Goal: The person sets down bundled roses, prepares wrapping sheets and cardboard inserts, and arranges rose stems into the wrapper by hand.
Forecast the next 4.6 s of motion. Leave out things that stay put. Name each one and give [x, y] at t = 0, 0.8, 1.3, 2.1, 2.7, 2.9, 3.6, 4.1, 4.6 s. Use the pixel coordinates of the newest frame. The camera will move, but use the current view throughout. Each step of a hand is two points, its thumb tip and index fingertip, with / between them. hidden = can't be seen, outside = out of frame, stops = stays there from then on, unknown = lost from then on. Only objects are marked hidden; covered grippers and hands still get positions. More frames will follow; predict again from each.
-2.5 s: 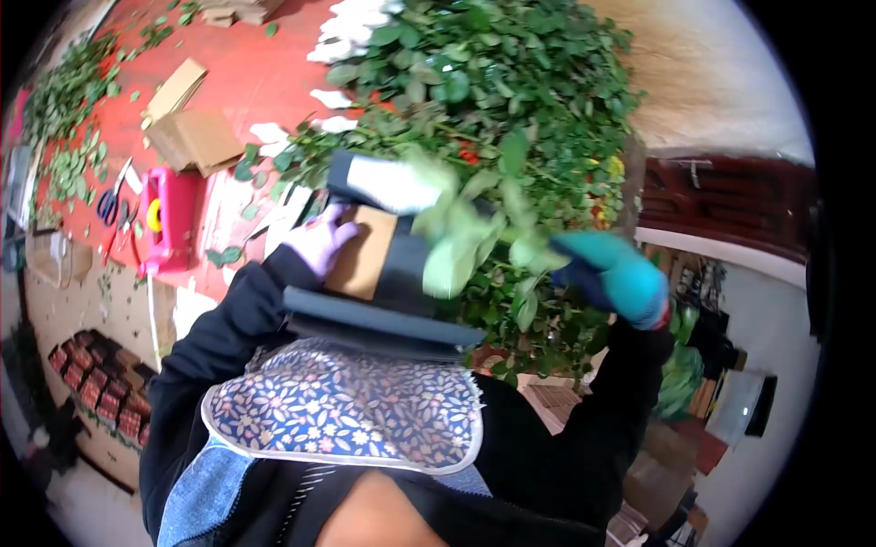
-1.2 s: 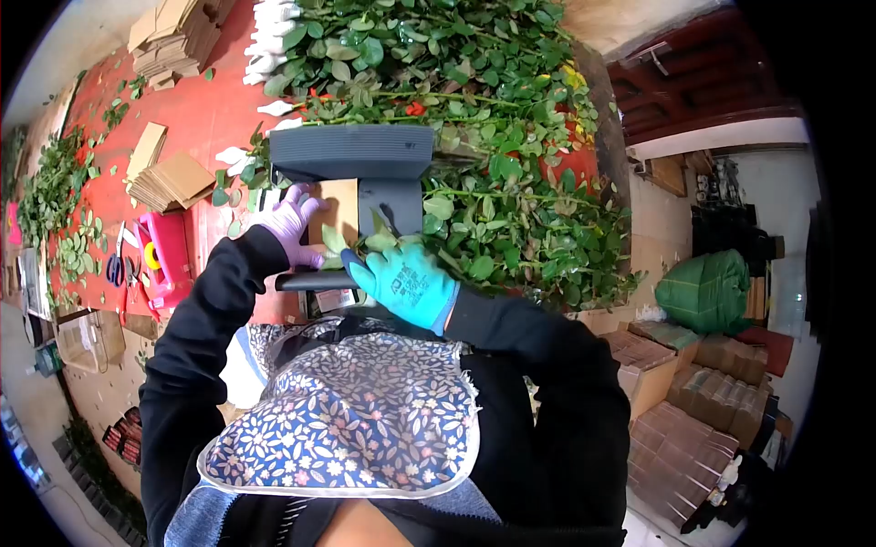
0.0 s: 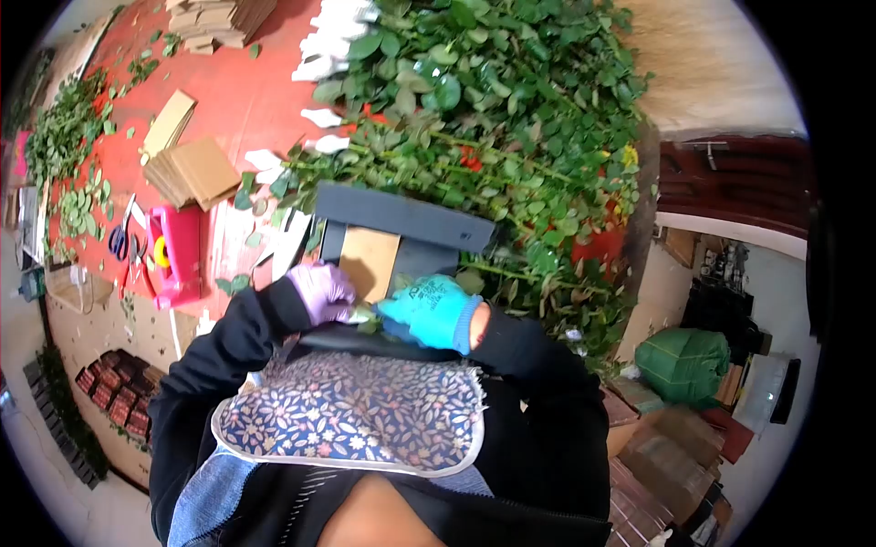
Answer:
leafy rose with white-netted bud: [486, 304] [449, 319] [455, 322] [457, 328] [456, 325] [457, 325] [457, 325] [432, 320] [420, 325]
leafy rose with white-netted bud: hidden [461, 53] [443, 93] [508, 47] [446, 143] [448, 125] [473, 138] [422, 304] [440, 297]
leafy rose with white-netted bud: hidden hidden [441, 129] [513, 96] [436, 172] [426, 182] stops
left hand: [348, 316]/[347, 305] [352, 318]/[346, 310] [352, 316]/[348, 306] [351, 316]/[346, 307] [349, 313]/[345, 305] [348, 314]/[345, 305] [347, 314]/[343, 306] [348, 304]/[344, 290] [345, 307]/[339, 276]
right hand: [396, 315]/[381, 299] [481, 67]/[492, 39] [488, 143]/[492, 105] [552, 97]/[541, 91] [486, 129]/[470, 117] [493, 116]/[483, 107] [525, 160]/[509, 130] [487, 324]/[469, 294] [469, 326]/[470, 304]

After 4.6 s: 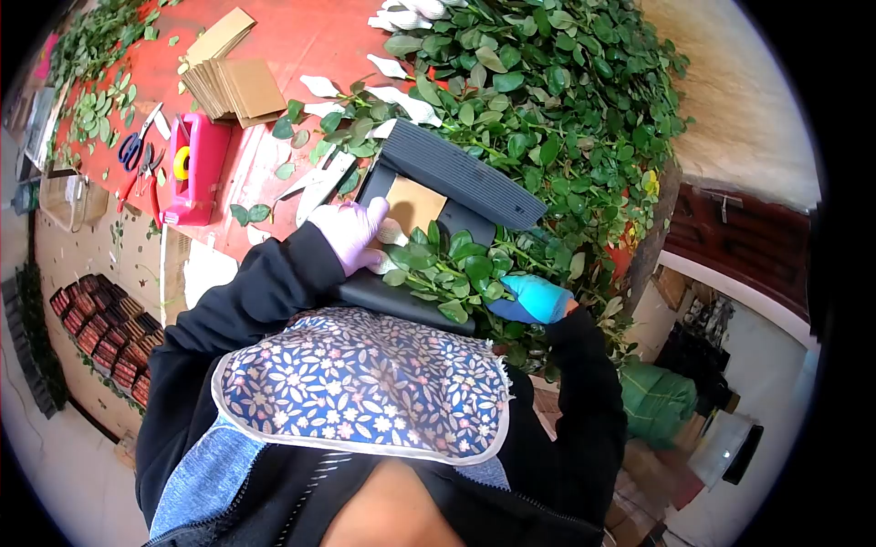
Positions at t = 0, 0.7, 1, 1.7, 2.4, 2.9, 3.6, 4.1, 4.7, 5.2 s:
dark corrugated wrapping sheet: [441, 219] [450, 219] [449, 217] [421, 232] [443, 219] [429, 213] [436, 217] [433, 215] [423, 235] [427, 241]
leafy rose with white-netted bud: [452, 294] [479, 299] [480, 300] [467, 301] [481, 303] [467, 297] [471, 304] [472, 303] [451, 292] [449, 292]
leafy rose with white-netted bud: [472, 271] [493, 276] [490, 273] [479, 283] [487, 279] [477, 273] [482, 278] [486, 281] [460, 273] [459, 273]
leafy rose with white-netted bud: [506, 150] [513, 156] [531, 144] [502, 238] [484, 181] stops
leafy rose with white-netted bud: hidden hidden hidden [495, 142] [495, 142] [492, 125] [514, 139] [573, 108] [482, 248] [484, 253]
left hand: [376, 260]/[377, 226] [393, 271]/[395, 238] [386, 273]/[393, 244] [378, 267]/[400, 237] [376, 268]/[387, 246] [379, 262]/[384, 247] [380, 269]/[392, 245] [380, 265]/[404, 236] [381, 252]/[394, 238] [377, 253]/[396, 216]
right hand: [492, 307]/[493, 286] [526, 174]/[530, 159] [556, 184]/[558, 167] [531, 262]/[522, 250] [524, 148]/[518, 127] [513, 135]/[505, 118] [594, 178]/[589, 157] [616, 168]/[611, 147] [516, 275]/[512, 254] [515, 281]/[506, 260]

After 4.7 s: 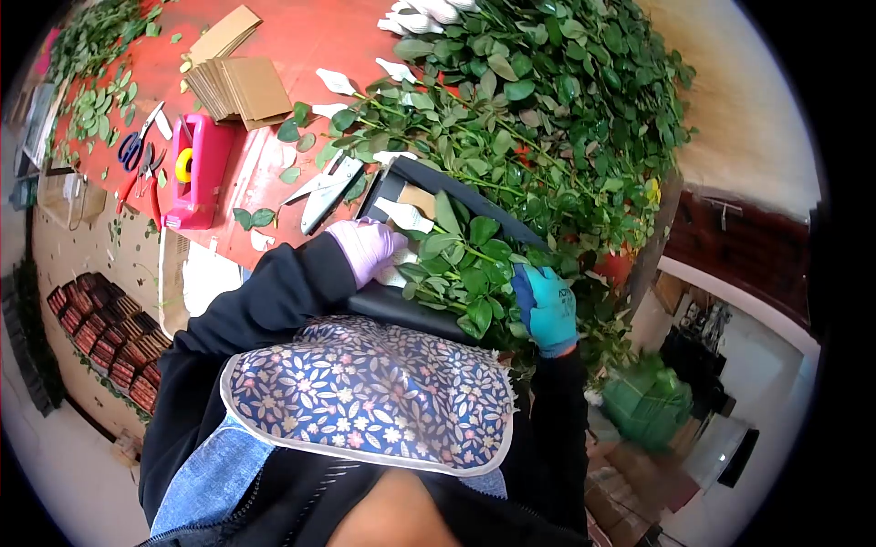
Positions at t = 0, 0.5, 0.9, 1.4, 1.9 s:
leafy rose with white-netted bud: [458, 304] [456, 304] [465, 311] [466, 317] [472, 317]
leafy rose with white-netted bud: [468, 284] [467, 285] [477, 294] [483, 304] [486, 301]
leafy rose with white-netted bud: [490, 260] [492, 265] [491, 276] [499, 287] [498, 284]
left hand: [389, 262]/[402, 248] [385, 263]/[405, 226] [393, 260]/[417, 228] [391, 271]/[414, 235] [392, 279]/[408, 240]
right hand: [522, 286]/[520, 266] [521, 292]/[513, 270] [509, 301]/[502, 275] [579, 188]/[586, 160] [566, 81]/[568, 79]

